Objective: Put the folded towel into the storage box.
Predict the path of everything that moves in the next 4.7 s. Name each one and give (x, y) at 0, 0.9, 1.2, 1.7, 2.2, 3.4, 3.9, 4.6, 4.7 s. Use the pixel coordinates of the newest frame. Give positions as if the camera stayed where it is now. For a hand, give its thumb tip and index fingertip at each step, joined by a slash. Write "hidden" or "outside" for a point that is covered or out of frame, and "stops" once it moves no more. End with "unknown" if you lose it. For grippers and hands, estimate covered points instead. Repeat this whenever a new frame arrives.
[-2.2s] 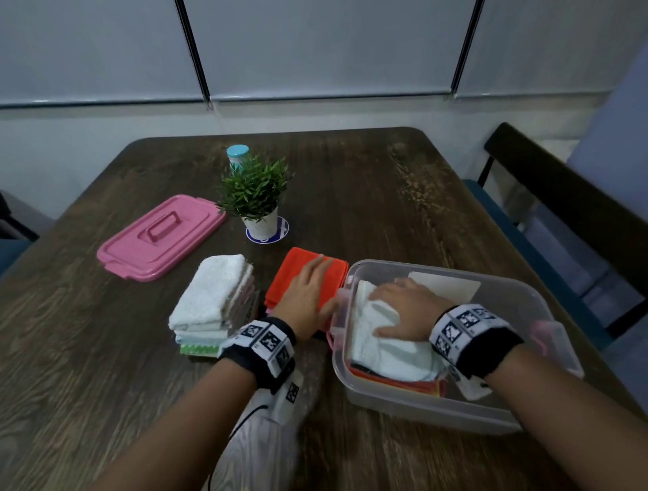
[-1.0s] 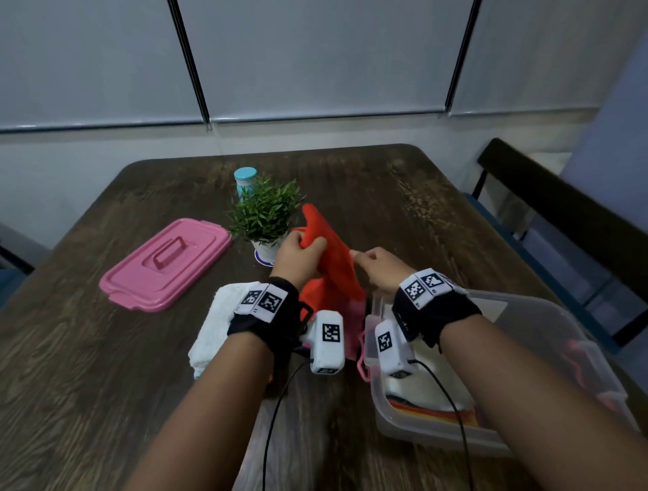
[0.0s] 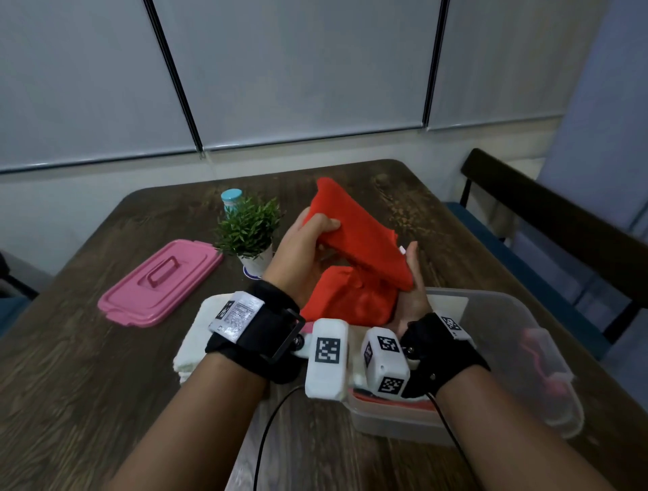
red folded towel: (356, 251) (357, 269) (362, 288) (365, 289) (375, 271) (398, 306) (399, 333) (401, 339) (402, 340)
left hand: (342, 226)/(334, 227) (332, 266)/(330, 245) (338, 275)/(333, 273) (337, 266)/(325, 252) (352, 222)/(345, 228) (370, 290)/(354, 265) (374, 319)/(371, 271) (372, 349)/(369, 311) (375, 347)/(374, 308)
right hand: (410, 239)/(347, 256) (414, 244)/(369, 254) (413, 250)/(367, 266) (418, 255)/(366, 273) (438, 257)/(375, 273) (408, 304)/(414, 302) (413, 330)/(412, 332) (405, 326)/(416, 290) (395, 332)/(397, 292)

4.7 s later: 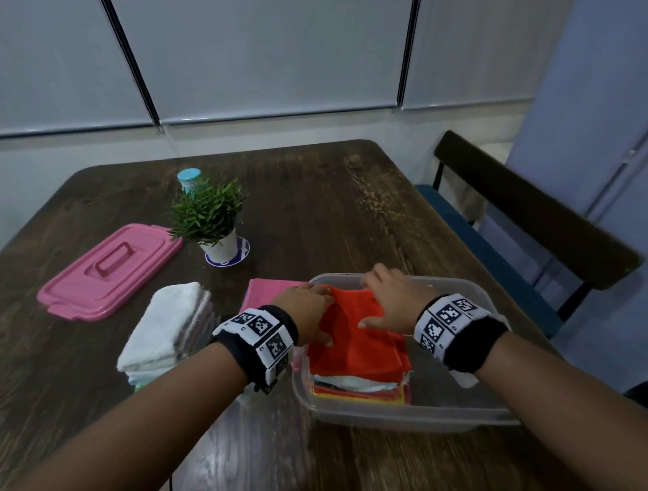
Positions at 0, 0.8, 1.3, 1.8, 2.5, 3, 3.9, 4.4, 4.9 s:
red folded towel: (358, 336) (355, 337) (357, 340) (357, 343) (351, 374) stops
pink and blue folded towels: (267, 295) (267, 295) (267, 295) (267, 295) (267, 295) (245, 310) (243, 221) (348, 291) (361, 318)
left hand: (335, 339)/(336, 298) (332, 342)/(339, 307) (327, 362)/(337, 328) (328, 348)/(335, 317) (259, 304)/(247, 288) (266, 330)/(234, 326) (234, 234)/(231, 224) (327, 269)/(302, 237) (342, 298)/(325, 277)
right hand: (357, 323)/(360, 281) (363, 363)/(366, 301) (358, 360)/(364, 314) (356, 369)/(363, 312) (290, 282)/(297, 266) (253, 291)/(262, 289) (281, 209)/(287, 231) (364, 263)/(368, 275) (373, 286)/(386, 297)

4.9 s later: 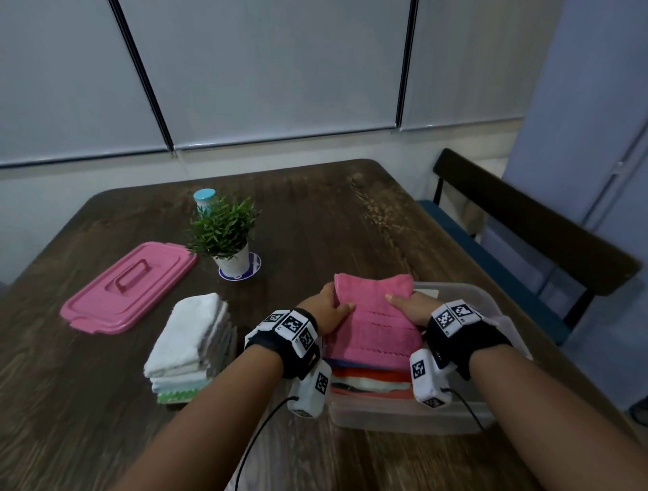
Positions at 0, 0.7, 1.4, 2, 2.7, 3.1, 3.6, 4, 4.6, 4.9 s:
pink and blue folded towels: (374, 320) (373, 333) (369, 335) (370, 331) (372, 326) stops
white folded towel: (185, 334) (185, 334) (185, 334) (185, 334) (185, 334) (188, 330) (194, 334) (218, 361) (257, 389) (256, 391)
white folded towel: (180, 378) hidden hidden hidden hidden (184, 372) (190, 377) (214, 411) (259, 446) (259, 446)
light blue and green folded towels: (179, 392) (179, 392) (179, 392) (179, 392) (184, 390) (187, 389) (197, 393) (225, 424) (276, 458) (276, 458)
cream and orange folded cloths: (232, 363) (232, 363) (232, 363) (232, 363) (232, 363) (223, 376) (226, 382) (256, 404) (299, 442) (299, 442)
left hand: (355, 302)/(337, 284) (365, 311)/(358, 266) (351, 357)/(357, 311) (351, 353)/(356, 303) (228, 301)/(219, 285) (169, 324)/(150, 326) (181, 327)/(191, 349) (203, 352)/(218, 369) (244, 393)/(221, 374) (249, 387)/(229, 391)
right hand: (383, 291)/(395, 302) (370, 308)/(379, 259) (380, 365)/(370, 301) (372, 347)/(369, 295) (259, 309)/(269, 295) (192, 315)/(233, 330) (181, 321)/(206, 346) (212, 350)/(231, 372) (253, 389)/(298, 366) (255, 391)/(287, 348)

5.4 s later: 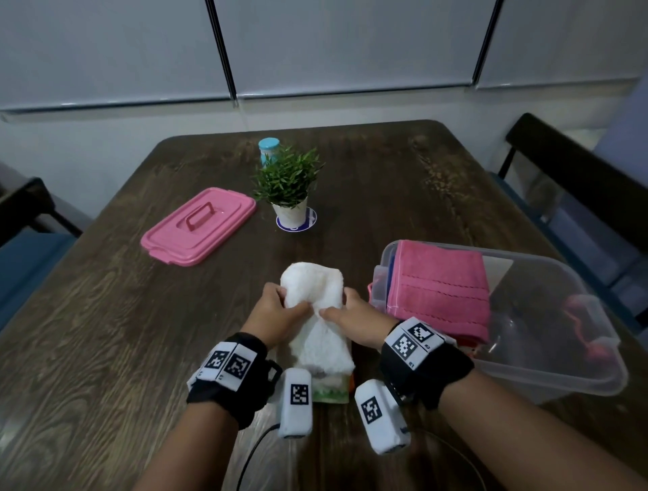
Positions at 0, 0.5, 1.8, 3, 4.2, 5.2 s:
white folded towel: (317, 316) (424, 251) (517, 330) (500, 343) (474, 317) (474, 317)
white folded towel: (317, 377) (317, 377) (317, 377) (317, 377) (317, 377) (310, 341)
clear plastic storage box: (496, 319) (496, 319) (496, 319) (496, 319) (455, 302) (452, 300)
left hand: (310, 302)/(289, 297) (398, 237)/(369, 208) (448, 308)/(452, 278) (427, 303)/(439, 265) (351, 257)/(346, 245) (310, 335)/(292, 324)
right hand: (318, 305)/(339, 290) (423, 239)/(418, 247) (519, 304)/(514, 311) (501, 338)/(482, 306) (465, 246)/(492, 229) (310, 334)/(315, 315)

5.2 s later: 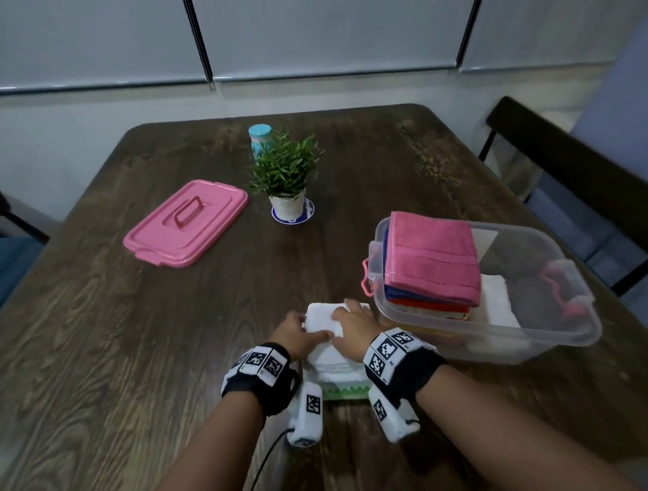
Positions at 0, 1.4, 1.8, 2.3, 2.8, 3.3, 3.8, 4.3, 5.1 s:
white folded towel: (332, 339) (316, 283) (316, 287) (353, 238) (491, 232) (503, 271) (507, 289) (500, 292) (500, 298)
left hand: (332, 333)/(309, 323) (302, 277)/(302, 282) (307, 281)/(303, 278) (344, 241)/(320, 230) (464, 230)/(430, 208) (437, 283)/(433, 244) stops
right hand: (333, 333)/(334, 312) (364, 260)/(321, 297) (344, 250)/(320, 265) (372, 242)/(354, 237) (486, 222)/(480, 236) (496, 257)/(508, 251) (513, 270)/(513, 264) (507, 288)/(501, 261) (495, 292)/(490, 284)

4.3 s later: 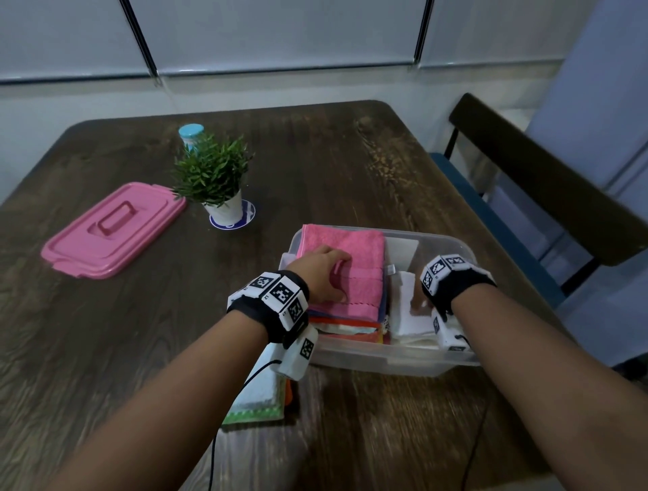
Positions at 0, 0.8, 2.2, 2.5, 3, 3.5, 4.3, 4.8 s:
light blue and green folded towels: (259, 390) (259, 390) (253, 365) (253, 366) (241, 355) (253, 368) (254, 362) (215, 299)
left hand: (344, 298)/(348, 253) (345, 300)/(352, 255) (232, 369)/(225, 366) (234, 367)/(230, 354) (215, 340)/(216, 349) (230, 365)/(221, 372) (233, 360)/(230, 334) (180, 298)/(185, 270)
right hand: (425, 300)/(425, 270) (415, 304)/(413, 294) (252, 370)/(282, 325) (237, 367)/(262, 356) (223, 356)/(247, 343) (249, 366)/(262, 353) (247, 359)/(260, 349) (223, 283)/(211, 296)

